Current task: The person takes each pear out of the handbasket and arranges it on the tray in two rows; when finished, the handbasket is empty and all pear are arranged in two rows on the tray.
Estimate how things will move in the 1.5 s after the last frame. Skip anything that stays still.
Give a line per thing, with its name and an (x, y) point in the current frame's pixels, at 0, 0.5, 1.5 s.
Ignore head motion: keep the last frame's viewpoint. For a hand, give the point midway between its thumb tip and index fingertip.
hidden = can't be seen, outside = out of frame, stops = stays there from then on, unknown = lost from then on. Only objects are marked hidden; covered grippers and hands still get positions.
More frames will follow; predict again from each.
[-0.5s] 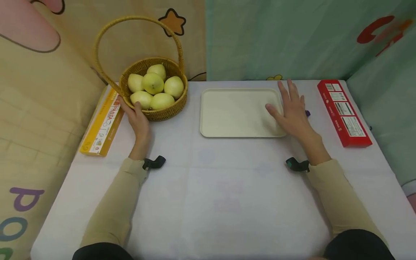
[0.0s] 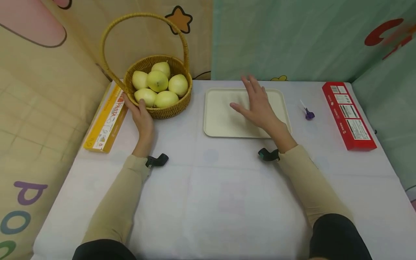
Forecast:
right hand: (235, 90) (198, 89) (153, 71)

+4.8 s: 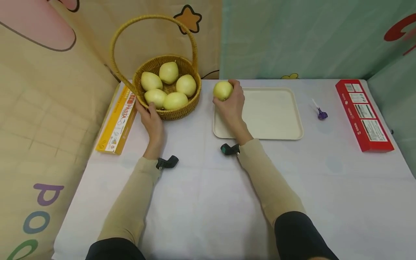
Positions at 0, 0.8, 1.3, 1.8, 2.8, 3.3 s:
right hand: (221, 88) (223, 87) (226, 80) (204, 78) (177, 74) (174, 75)

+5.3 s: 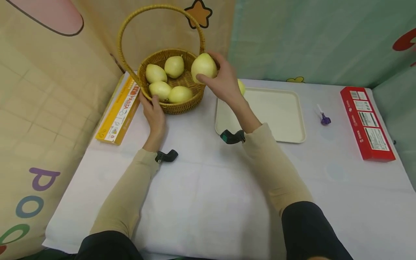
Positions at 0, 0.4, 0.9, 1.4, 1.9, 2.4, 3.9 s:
pale yellow-green pear: (204, 69) (235, 75) (263, 81) (260, 91) stops
right hand: (201, 62) (231, 68) (262, 74) (260, 84) (262, 83) (262, 71) (175, 84)

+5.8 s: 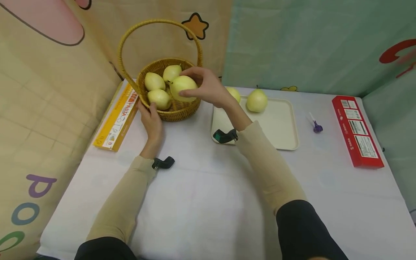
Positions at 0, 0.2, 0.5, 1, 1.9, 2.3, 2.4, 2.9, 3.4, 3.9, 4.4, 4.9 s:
pale yellow-green pear: (183, 89) (192, 92) (209, 96) (240, 101) (282, 96) (283, 104) (283, 104) (286, 103) (287, 104) stops
right hand: (177, 84) (188, 87) (205, 91) (239, 94) (282, 89) (283, 96) (282, 97) (285, 93) (285, 98) (286, 96) (289, 94) (295, 79)

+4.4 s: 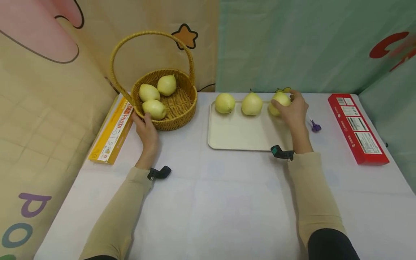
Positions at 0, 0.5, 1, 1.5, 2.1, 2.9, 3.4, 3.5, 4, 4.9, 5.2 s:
pale yellow-green pear: (154, 109) (154, 109) (154, 109) (154, 109) (154, 109) (154, 109) (154, 111) (154, 111) (154, 109) (163, 101) (169, 99)
right hand: (283, 95) (286, 80) (264, 84) (222, 94) (172, 96) (154, 99) (151, 105) (150, 106) (150, 107) (161, 98) (167, 96)

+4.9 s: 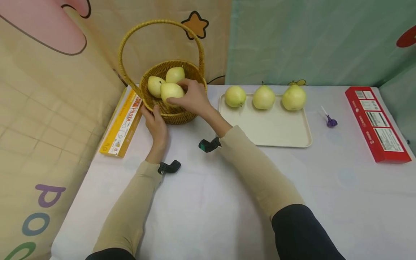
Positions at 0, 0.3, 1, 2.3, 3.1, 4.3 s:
pale yellow-green pear: (172, 95) (178, 93) (205, 103) (228, 129) (229, 131) (227, 134)
right hand: (169, 92) (176, 90) (204, 100) (229, 126) (230, 124) (214, 104)

